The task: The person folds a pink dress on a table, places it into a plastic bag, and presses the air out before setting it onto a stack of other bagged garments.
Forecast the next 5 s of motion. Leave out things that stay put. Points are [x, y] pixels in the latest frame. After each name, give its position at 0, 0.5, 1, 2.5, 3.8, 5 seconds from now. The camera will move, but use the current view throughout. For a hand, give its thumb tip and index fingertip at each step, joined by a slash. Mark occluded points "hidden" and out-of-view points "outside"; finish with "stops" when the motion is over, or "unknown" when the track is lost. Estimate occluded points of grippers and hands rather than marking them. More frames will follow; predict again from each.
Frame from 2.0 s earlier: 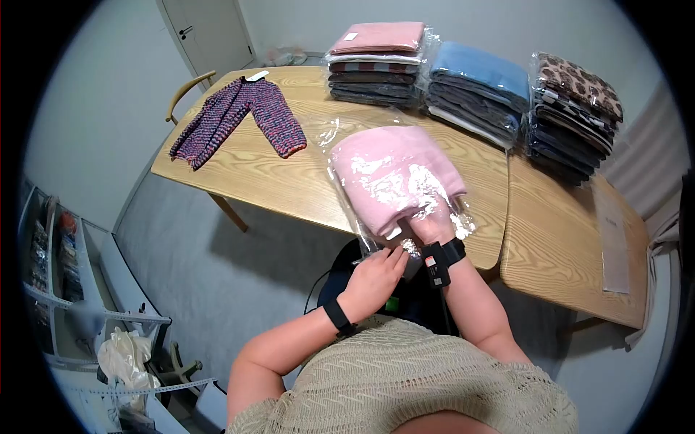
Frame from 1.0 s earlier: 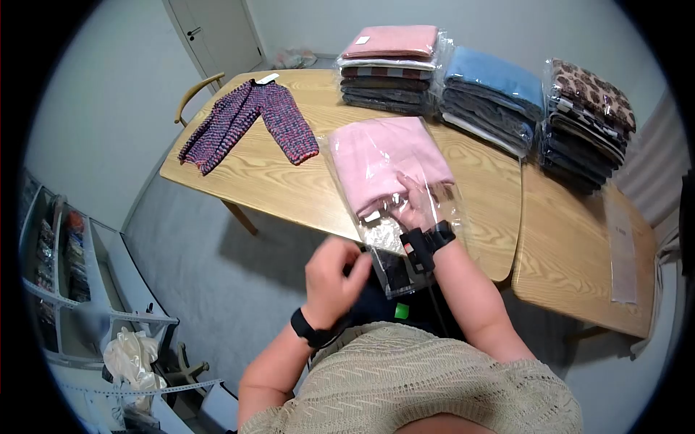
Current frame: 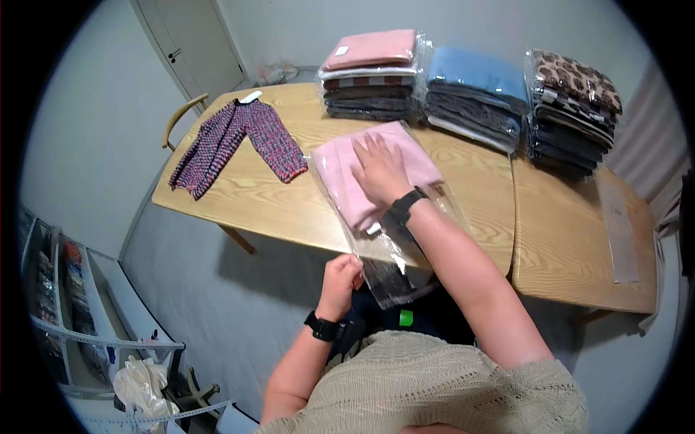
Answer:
folded pink dress: [375, 171] [371, 171] [374, 173] [380, 180] [397, 202] [409, 209]
clear plastic bag: [384, 202] [380, 202] [385, 207] [389, 218] [398, 219] [408, 209]
left hand: [360, 259]/[358, 270] [356, 268]/[352, 279] [355, 270]/[354, 281] [336, 226]/[328, 234] [336, 246]/[346, 246] [340, 220]/[340, 235]
right hand: [355, 164]/[356, 137] [333, 176]/[345, 143] [366, 160]/[387, 135] [448, 204]/[451, 211] [469, 242]/[455, 240] [480, 217]/[472, 230]

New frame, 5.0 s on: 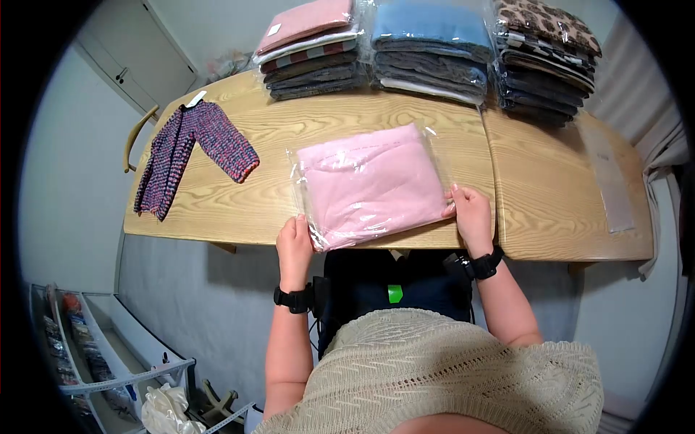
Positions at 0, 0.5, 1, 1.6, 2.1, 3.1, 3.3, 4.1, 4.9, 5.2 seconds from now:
folded pink dress: [372, 184] [369, 186] [367, 184] [367, 184] [367, 184] [367, 184] [366, 184] [367, 183] [354, 131] [357, 128]
clear plastic bag: [372, 184] [368, 186] [368, 184] [368, 184] [368, 184] [368, 184] [366, 184] [367, 183] [354, 131] [357, 128]
left hand: [299, 213]/[303, 227] [299, 213]/[306, 228] [280, 207]/[278, 210] [368, 214]/[367, 175] [367, 217]/[367, 177] [366, 213]/[366, 177] [360, 207]/[365, 176] [318, 247]/[328, 222] [297, 145]/[287, 121] [306, 155]/[305, 142]
right hand: [453, 183]/[446, 197] [425, 206]/[430, 179] [374, 194]/[377, 158] [376, 199]/[376, 163] [376, 199]/[375, 163] [382, 198]/[377, 162] [401, 191]/[386, 158] [436, 198]/[424, 188] [423, 111]/[423, 95] [412, 150]/[412, 133]

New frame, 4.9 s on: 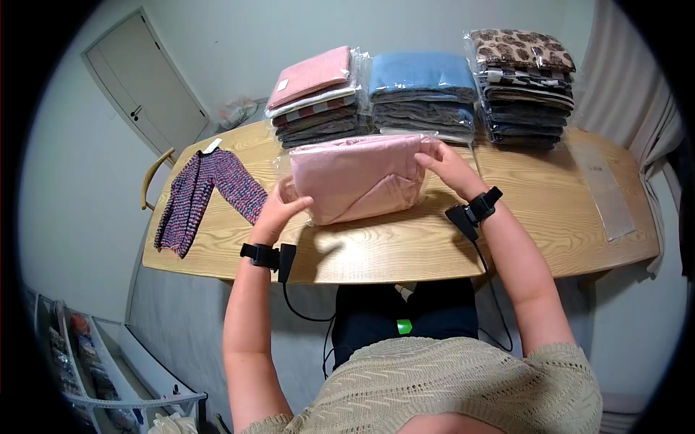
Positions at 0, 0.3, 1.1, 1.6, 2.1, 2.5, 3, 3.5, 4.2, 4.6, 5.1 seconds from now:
folded pink dress: [357, 180] [361, 177] [365, 215] [349, 236] [343, 247] [340, 233] [391, 198] [379, 225] [376, 228] [372, 226] [371, 226]
clear plastic bag: [357, 180] [361, 177] [365, 215] [343, 231] [339, 242] [332, 225] [411, 184] [411, 233] [402, 238] [397, 235] [395, 235]
left hand: [309, 194]/[299, 173] [317, 203]/[316, 191] [324, 233]/[310, 200] [305, 224]/[317, 218] [300, 232]/[325, 224] [305, 223]/[331, 215] [359, 223]/[371, 216] [344, 211]/[333, 198] [294, 224]/[310, 219] [293, 236]/[303, 224] [290, 245]/[295, 234]
right hand: [414, 159]/[414, 143] [409, 193]/[408, 177] [417, 218]/[413, 195] [402, 254]/[390, 219] [377, 285]/[393, 231] [365, 261]/[363, 224] [425, 237]/[444, 191] [492, 233]/[476, 225] [400, 240]/[382, 221] [347, 229]/[341, 218] [342, 234]/[331, 213]

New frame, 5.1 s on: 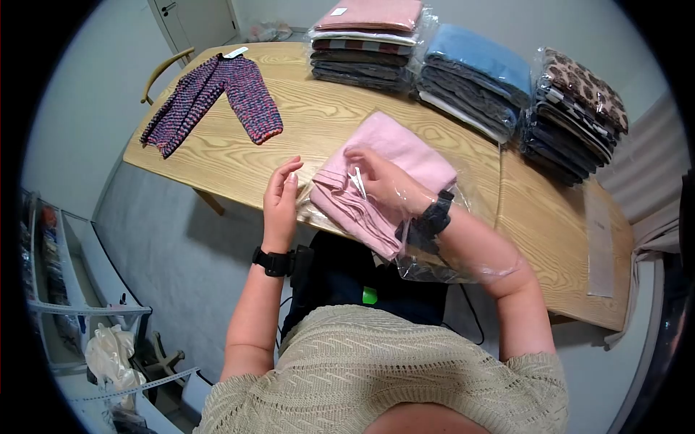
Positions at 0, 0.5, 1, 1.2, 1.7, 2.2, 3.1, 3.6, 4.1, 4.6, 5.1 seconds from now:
folded pink dress: [382, 182] [377, 180] [375, 179] [374, 179] [379, 183] [394, 189] [405, 208] [428, 191] [459, 150] [461, 150] [465, 168]
clear plastic bag: [404, 201] [398, 198] [395, 199] [395, 197] [399, 202] [417, 210] [436, 208] [454, 172] [468, 120] [479, 117] [476, 139]
left hand: [293, 172]/[302, 162] [277, 174]/[289, 167] [285, 178]/[294, 171] [306, 192]/[312, 176] [307, 196]/[306, 174] [367, 222]/[406, 189] [425, 120]/[419, 119] [415, 92]/[413, 94] [367, 104]/[370, 100] [395, 84]/[403, 86] [379, 24]/[388, 37]
right hand: [354, 179]/[348, 153] [335, 217]/[320, 175] [330, 213]/[317, 200] [349, 210]/[327, 189] [417, 252]/[402, 246] [418, 328]/[407, 302] [490, 236]/[479, 231] [533, 186]/[517, 176] [556, 132]/[545, 121] [539, 160]/[537, 138] [574, 134]/[562, 131]

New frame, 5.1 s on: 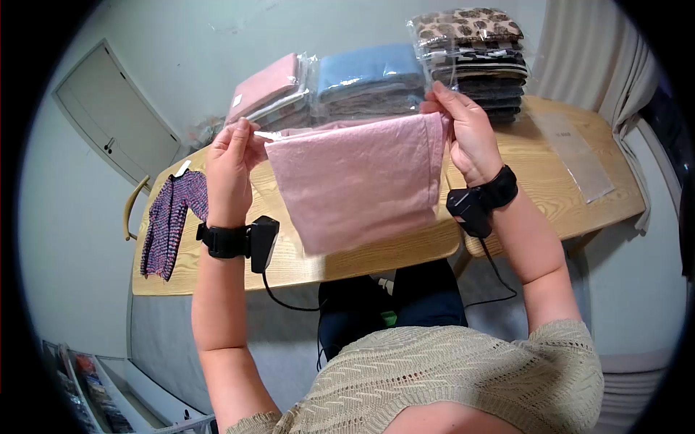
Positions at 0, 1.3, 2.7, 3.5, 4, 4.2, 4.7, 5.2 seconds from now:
folded pink dress: [359, 182] [374, 169] [389, 221] [378, 217] stops
clear plastic bag: [354, 155] [374, 161] [389, 221] [380, 217] stops
left hand: [238, 122]/[252, 125] [289, 215]/[298, 215] [324, 244]/[329, 256] [381, 238]/[381, 202] unknown
right hand: [439, 85]/[430, 90] [447, 176]/[435, 176] [469, 218]/[473, 211] [389, 226]/[385, 197] [382, 227]/[383, 202] [382, 228]/[383, 202] [383, 223]/[380, 195] [384, 223]/[381, 194]

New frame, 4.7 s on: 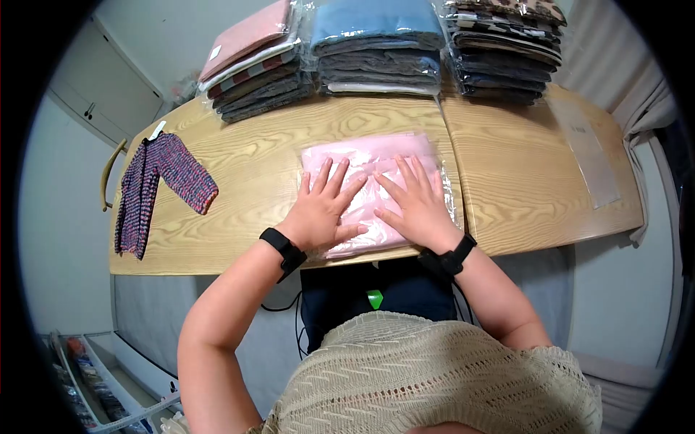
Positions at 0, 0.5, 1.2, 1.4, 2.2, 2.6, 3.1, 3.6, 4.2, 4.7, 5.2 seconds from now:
folded pink dress: [375, 195] [375, 195] [375, 194] [372, 194] [356, 171] [348, 156] [369, 169] [378, 208] stops
clear plastic bag: [376, 195] [376, 195] [375, 194] [372, 194] [356, 171] [347, 155] [367, 169] [377, 208] stops
left hand: [364, 227]/[362, 175] [364, 228]/[360, 175] [320, 213]/[336, 184] [331, 256]/[335, 230] [264, 153]/[276, 157] [297, 187]/[296, 168] [302, 184]/[290, 188] [332, 211]/[310, 174] unknown
right hand: [380, 208]/[379, 174] [381, 207]/[380, 171] [431, 215]/[426, 206] [431, 214]/[427, 205] [437, 177]/[435, 145] [427, 151]/[427, 130] [437, 169]/[437, 154] [418, 218]/[425, 187] [392, 223]/[387, 188] stops

